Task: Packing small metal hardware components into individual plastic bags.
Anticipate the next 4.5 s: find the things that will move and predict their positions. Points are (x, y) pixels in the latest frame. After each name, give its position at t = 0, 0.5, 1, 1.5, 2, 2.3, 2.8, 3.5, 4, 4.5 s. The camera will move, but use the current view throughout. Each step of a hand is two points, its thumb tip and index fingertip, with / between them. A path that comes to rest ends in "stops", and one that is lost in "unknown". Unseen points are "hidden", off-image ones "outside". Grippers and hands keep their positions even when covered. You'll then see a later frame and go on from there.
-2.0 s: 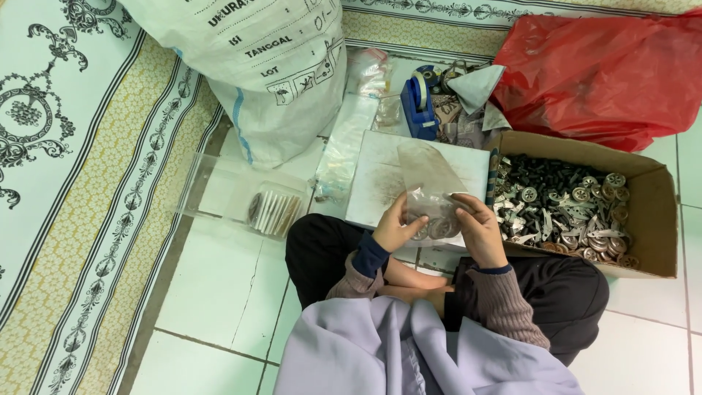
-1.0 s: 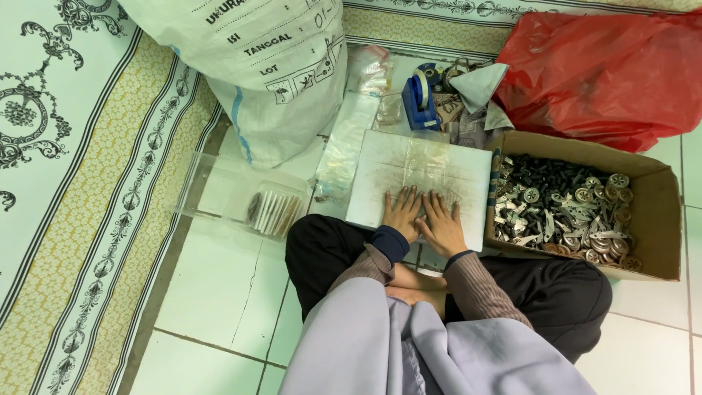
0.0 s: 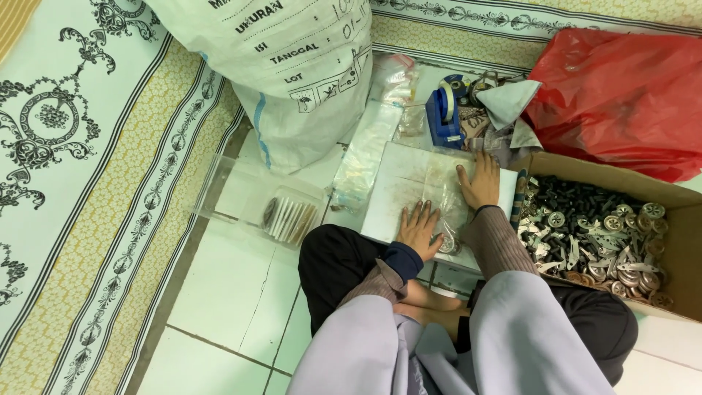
clear plastic bag with round metal parts: (441, 211) (444, 209) (446, 215) (445, 214) (444, 215) (443, 218) (445, 219) stops
left hand: (444, 234)/(438, 208) (435, 168)/(429, 153) (434, 168)/(438, 163) (430, 168)/(432, 169) (433, 176)/(432, 165) (432, 178)/(434, 175) (438, 184)/(433, 179) (433, 193)/(429, 188) (433, 194)/(431, 188) (434, 199)/(430, 193)
right hand: (456, 165)/(478, 151) (470, 169)/(478, 159) (472, 170)/(475, 166) (470, 179)/(466, 178) (464, 181)/(471, 169) (470, 184)/(468, 181) (466, 188)/(470, 178) (469, 199)/(464, 195) (466, 200)/(466, 193) (467, 203)/(465, 200)

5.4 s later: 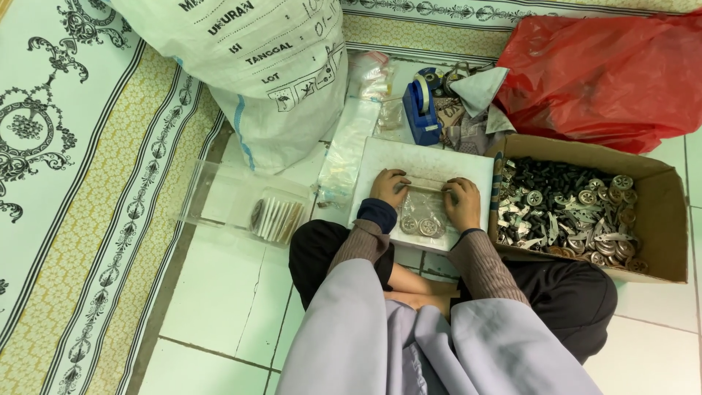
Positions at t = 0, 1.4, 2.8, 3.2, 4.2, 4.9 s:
left hand: (408, 186)/(409, 183) (416, 203)/(411, 195) (411, 206)/(409, 201) (411, 213)/(406, 211) (403, 205)/(403, 201) (411, 206)/(406, 206)
right hand: (447, 193)/(443, 190) (444, 204)/(440, 201) (443, 209)/(443, 204) (443, 213)/(442, 214) (430, 209)/(428, 204) (418, 210)/(420, 203)

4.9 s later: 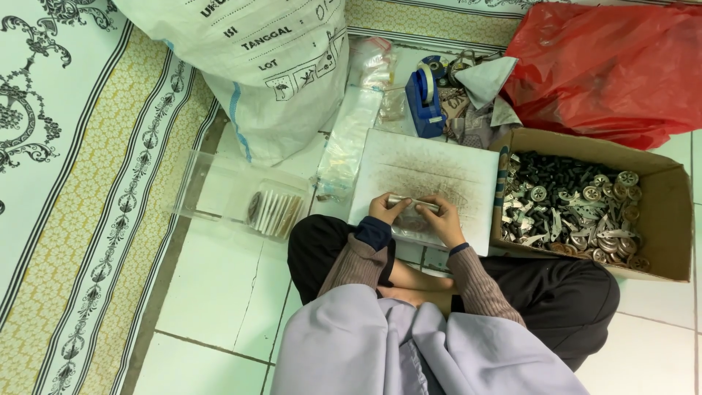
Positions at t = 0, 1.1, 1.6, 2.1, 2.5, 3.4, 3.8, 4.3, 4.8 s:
clear plastic bag with round metal parts: (412, 213) (419, 211) (421, 211) (365, 172) (389, 177) stops
left hand: (411, 202)/(405, 201) (410, 199)/(409, 201) (416, 204)/(413, 200) (351, 167)/(351, 166) (377, 172)/(376, 172) (381, 170)/(378, 173) (379, 165)/(378, 169) (381, 164)/(379, 167) (380, 173)/(381, 173)
right hand: (417, 206)/(420, 200) (432, 202)/(432, 194) (430, 201)/(430, 193) (459, 141)/(462, 138) (457, 123)/(461, 120) (460, 116)/(463, 120) (459, 128)/(460, 134) (461, 136)/(465, 139) (459, 140)/(463, 140)

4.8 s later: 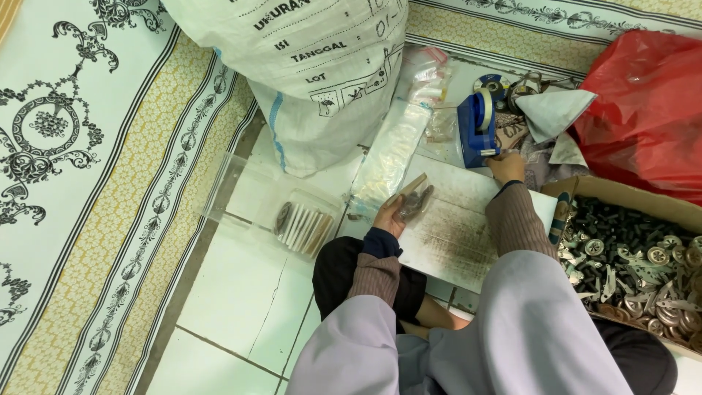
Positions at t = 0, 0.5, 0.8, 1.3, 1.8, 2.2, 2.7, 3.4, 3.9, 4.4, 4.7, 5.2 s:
clear plastic bag with round metal parts: (414, 199) (411, 201) (412, 199) (415, 211) (437, 243) (438, 254) (451, 260) (456, 255) (456, 255) (461, 257) (460, 261) (466, 274)
strip of clear adhesive tape: (488, 151) (485, 153) (500, 154) (483, 204) hidden hidden hidden hidden hidden hidden hidden hidden
left hand: (402, 194)/(403, 193) (401, 195)/(400, 194) (402, 194)/(404, 194) (408, 201)/(406, 201) (434, 233)/(433, 236) (429, 244)/(427, 248) (444, 247)/(442, 243) (448, 250)/(447, 254) (448, 251)/(447, 253) (457, 261)/(456, 263) (446, 258)/(445, 262) (454, 267)/(453, 270)
right hand: (490, 159)/(493, 160) (494, 165)/(498, 168) (511, 157)/(520, 151) (492, 200)/(494, 199) (457, 244)/(455, 234) (472, 246)/(490, 211) (486, 250)/(508, 213) (463, 258)/(460, 253) (462, 260)/(459, 256) (465, 260)/(466, 256) (460, 258)/(495, 238) (469, 278)/(489, 245)

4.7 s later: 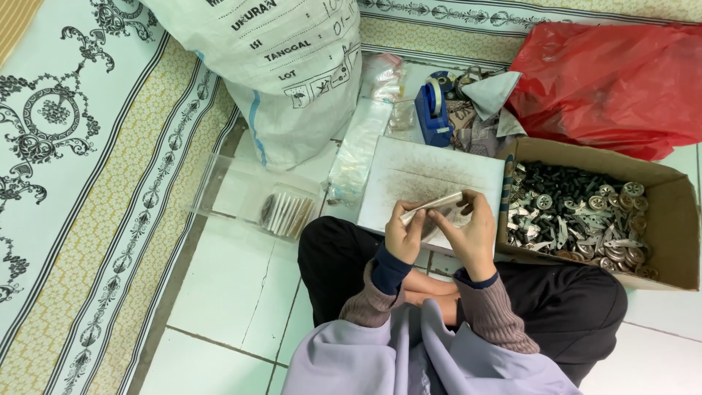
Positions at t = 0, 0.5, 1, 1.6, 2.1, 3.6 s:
clear plastic bag with round metal parts: (433, 213) (439, 222) (448, 229) (446, 231) (448, 230) (267, 211)
left hand: (420, 211)/(420, 215) (428, 215)/(428, 220) (440, 221)/(440, 224) (443, 225)/(438, 226) (454, 236)/(445, 223) (270, 222)/(265, 223)
right hand: (433, 210)/(462, 192) (442, 225)/(456, 195) (461, 218)/(465, 211) (452, 232)/(465, 212) (452, 233)/(464, 209) (274, 205)/(267, 195)

